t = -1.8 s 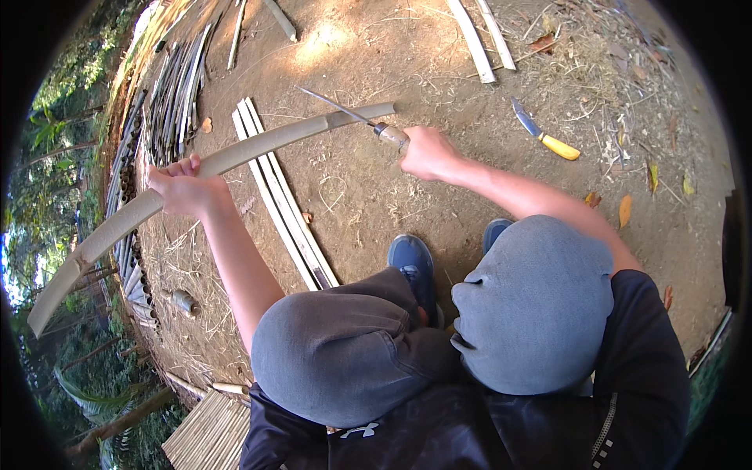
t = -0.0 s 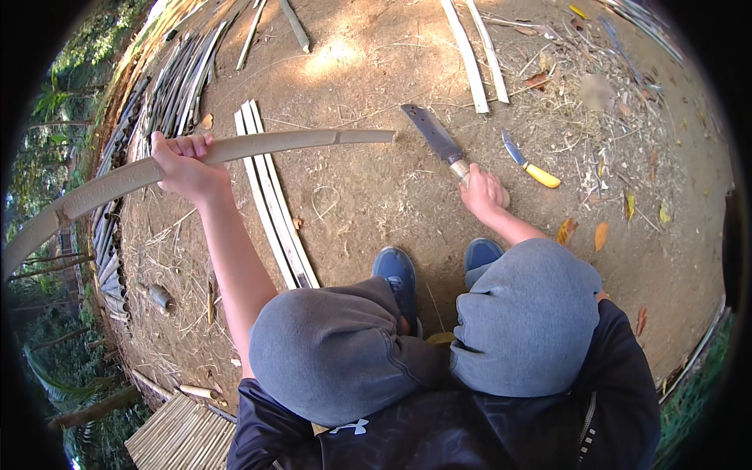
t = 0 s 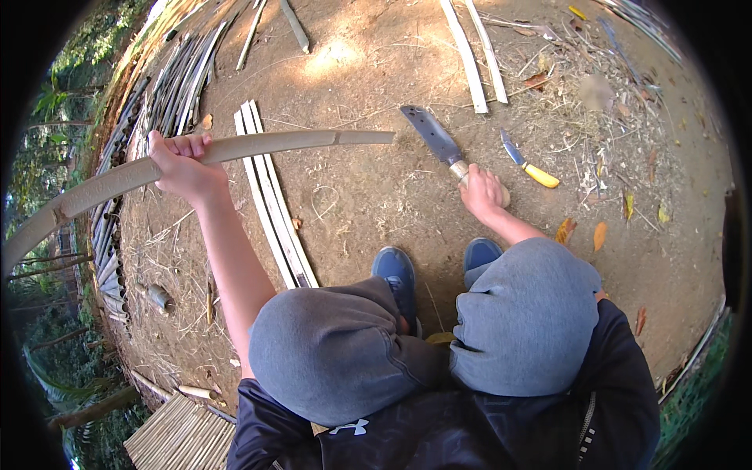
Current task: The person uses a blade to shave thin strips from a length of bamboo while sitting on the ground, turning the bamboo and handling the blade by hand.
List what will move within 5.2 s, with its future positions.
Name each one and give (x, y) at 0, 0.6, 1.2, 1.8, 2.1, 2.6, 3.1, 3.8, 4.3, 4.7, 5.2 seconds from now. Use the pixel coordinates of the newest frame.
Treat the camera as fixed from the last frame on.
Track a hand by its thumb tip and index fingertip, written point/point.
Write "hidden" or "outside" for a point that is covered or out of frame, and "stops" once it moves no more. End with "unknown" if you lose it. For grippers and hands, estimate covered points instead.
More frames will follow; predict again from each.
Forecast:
long bamboo strip: (221, 149) (247, 152) (265, 155) (254, 149) (242, 158) (165, 172) (181, 167) (225, 160) stops
large wooden-handled knife with holes in blade: (447, 150) (439, 141) (439, 141) (439, 141) (439, 141) (417, 148) (331, 119) (339, 144) (403, 135) (418, 137) (424, 141)
left hand: (152, 136)/(172, 155) (143, 146)/(164, 158) (162, 152)/(176, 155) (139, 146)/(164, 153) (148, 143)/(176, 157) (159, 137)/(187, 156) (182, 134)/(198, 151) (169, 144)/(184, 159) (167, 147)/(179, 163) stops
right hand: (463, 185)/(472, 172) (416, 166)/(411, 139) (431, 175)/(426, 147) (416, 162)/(429, 141) (434, 169)/(449, 148) (464, 180)/(477, 170) (445, 147)/(455, 147) (414, 188)/(420, 183) (399, 186)/(399, 166) (408, 187)/(409, 173) (407, 188)/(408, 177)

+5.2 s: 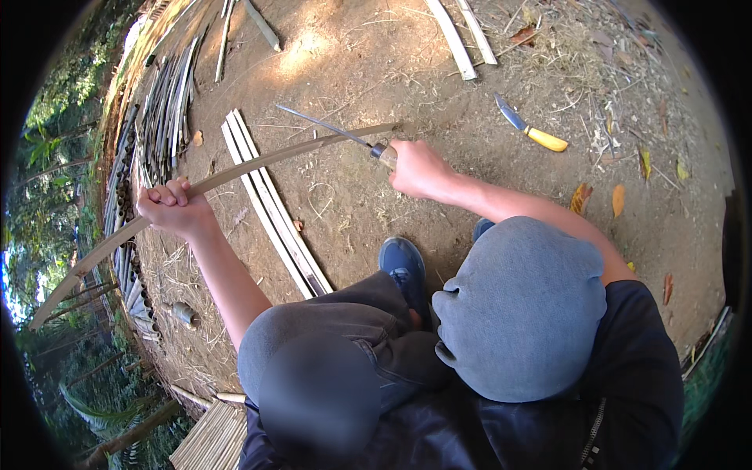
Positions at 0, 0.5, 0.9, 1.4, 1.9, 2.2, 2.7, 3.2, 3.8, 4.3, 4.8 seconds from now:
long bamboo strip: (207, 183) (206, 185) (207, 181) (208, 179) (204, 181) (159, 198) (161, 207) (161, 202) (201, 188) stops
large wooden-handled knife with holes in blade: (358, 141) (363, 140) (381, 132) (402, 132) (385, 146) (296, 146) (175, 240) (167, 251) (171, 266) (254, 168) (284, 158)
left hand: (144, 190)/(157, 201) (141, 192)/(157, 202) (142, 188)/(158, 199) (141, 185)/(157, 196) (147, 178)/(162, 188) (147, 171)/(169, 180) (152, 178)/(174, 186) (154, 174)/(175, 180) (151, 184)/(168, 193) (148, 193)/(161, 202) (145, 192)/(159, 201)
right hand: (400, 173)/(400, 160) (407, 165)/(405, 158) (424, 160)/(420, 153) (437, 161)/(435, 154) (454, 166)/(456, 158) (442, 136)/(447, 126) (405, 159)/(408, 153) (400, 157)/(407, 146) (396, 159)/(397, 149) (376, 170)/(373, 157) (370, 168)/(362, 160)

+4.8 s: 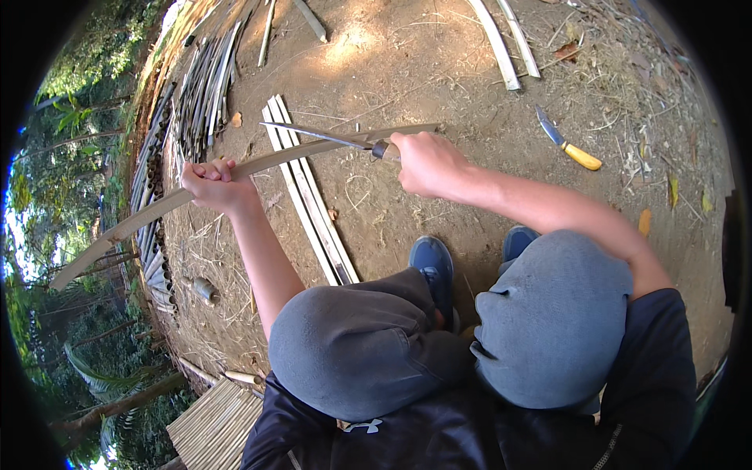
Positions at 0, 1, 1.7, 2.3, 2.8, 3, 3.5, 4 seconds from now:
long bamboo strip: (243, 169) (246, 171) (248, 164) (249, 155) (268, 128) (272, 134) (270, 132) (253, 156)
large wooden-handled knife with holes in blade: (356, 143) (381, 137) (375, 135) (362, 137) (369, 131) (374, 136) (398, 134) (421, 141)
left hand: (187, 163)/(201, 173) (186, 170)/(202, 181) (185, 159)/(204, 171) (197, 141)/(214, 153) (189, 102)/(209, 112) (190, 107)/(209, 117) (189, 108)/(206, 116) (182, 149)/(200, 164)
right hand: (413, 166)/(407, 158) (425, 164)/(420, 157) (425, 166)/(421, 158) (427, 160)/(435, 151) (438, 148)/(443, 141) (441, 145)/(444, 138) (454, 155)/(458, 146) (449, 176)/(451, 161)

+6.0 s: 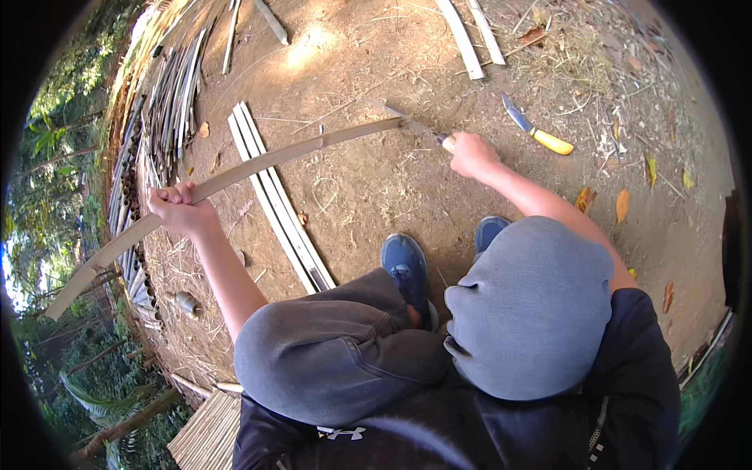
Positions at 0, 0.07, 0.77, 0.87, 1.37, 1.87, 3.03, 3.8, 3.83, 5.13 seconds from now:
long bamboo strip: (211, 186) (211, 189) (207, 191) (212, 190) (240, 177) (250, 173) (244, 178) (258, 168) (257, 168) (337, 43)
large wooden-handled knife with holes in blade: (429, 132) (428, 131) (440, 119) (442, 124) (423, 123) stops
left hand: (149, 195)/(164, 203) (152, 195)/(166, 204) (143, 199)/(156, 210) (142, 205)/(157, 213) (149, 192)/(163, 201) (152, 197)/(164, 206) (155, 190)/(164, 188) (167, 173)/(174, 175) (167, 174)/(175, 174) (377, 167)/(372, 124)
right hand: (456, 154)/(453, 147) (464, 156)/(461, 149) (466, 147)/(471, 130) (459, 150)/(464, 131) (421, 144)/(412, 124) (430, 134)/(426, 116) (417, 156)/(408, 150) (419, 141)/(433, 170) (420, 141)/(434, 171) (396, 132)/(381, 143)

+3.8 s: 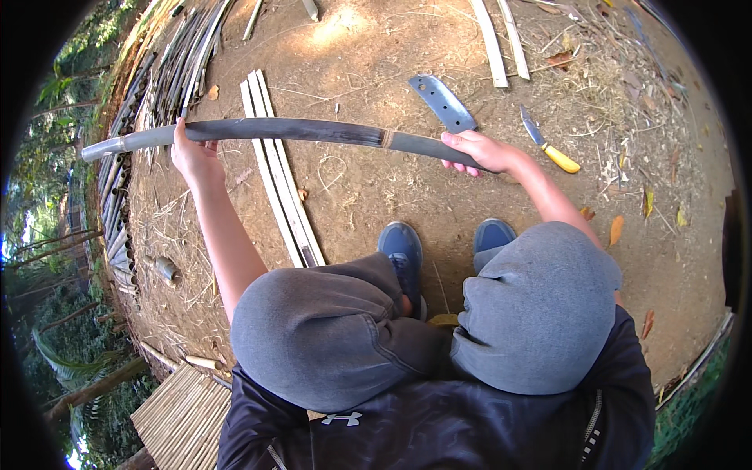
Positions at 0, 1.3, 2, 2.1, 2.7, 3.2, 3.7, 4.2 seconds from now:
long bamboo strip: (276, 128) (385, 24) (386, 46) (384, 46) (372, 44) (300, 42) (200, 54) (151, 85)
large wooden-handled knife with holes in blade: (458, 120) (458, 120) (458, 120) (458, 120) (458, 120) (461, 124) (471, 110) outside
left hand: (178, 120)/(184, 123) (397, 150)/(400, 107) (405, 155)/(418, 114) (403, 150)/(412, 109) (395, 127)/(389, 99) (277, 73)/(283, 66) (95, 102)/(127, 105) (51, 126)/(88, 133)
right hand: (443, 134)/(450, 165) (423, 120)/(406, 127) (410, 123)/(399, 133) (405, 115)/(395, 128) (420, 102)/(422, 110) (486, 172)/(496, 141) (491, 141)/(501, 122) (372, 10)/(388, 12)

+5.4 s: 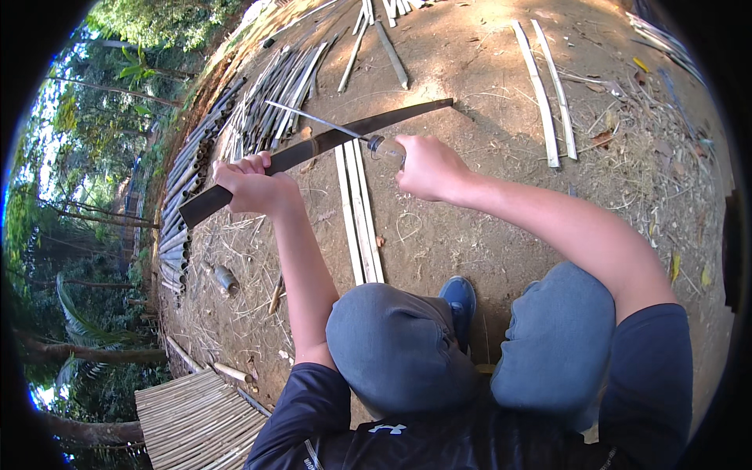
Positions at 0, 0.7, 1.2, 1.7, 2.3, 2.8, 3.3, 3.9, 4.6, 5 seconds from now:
long bamboo strip: (335, 137) (337, 140) (335, 143) (336, 136) (351, 136) (335, 149) (333, 151) (334, 160) (323, 158) (300, 145)
large wooden-handled knife with holes in blade: (356, 135) (357, 147) (396, 136) (439, 116) (504, 153) (490, 155) (496, 152) (504, 151) (496, 131) (388, 132)
left hand: (219, 165)/(238, 186) (216, 169)/(234, 191) (211, 173)/(229, 191) (208, 168)/(226, 188) (142, 148)/(163, 164) (155, 159)/(170, 180) (167, 171)/(177, 187) (172, 183)/(180, 200) (169, 177)/(185, 195) (160, 144)/(181, 168)
right hand: (406, 176)/(400, 162) (423, 168)/(415, 163) (447, 165)/(441, 156) (468, 144)/(467, 138) (526, 187)/(526, 178) (510, 192)/(510, 184) (507, 189)/(505, 179) (520, 181)/(519, 175) (509, 173)/(511, 159) (432, 180)/(442, 167)

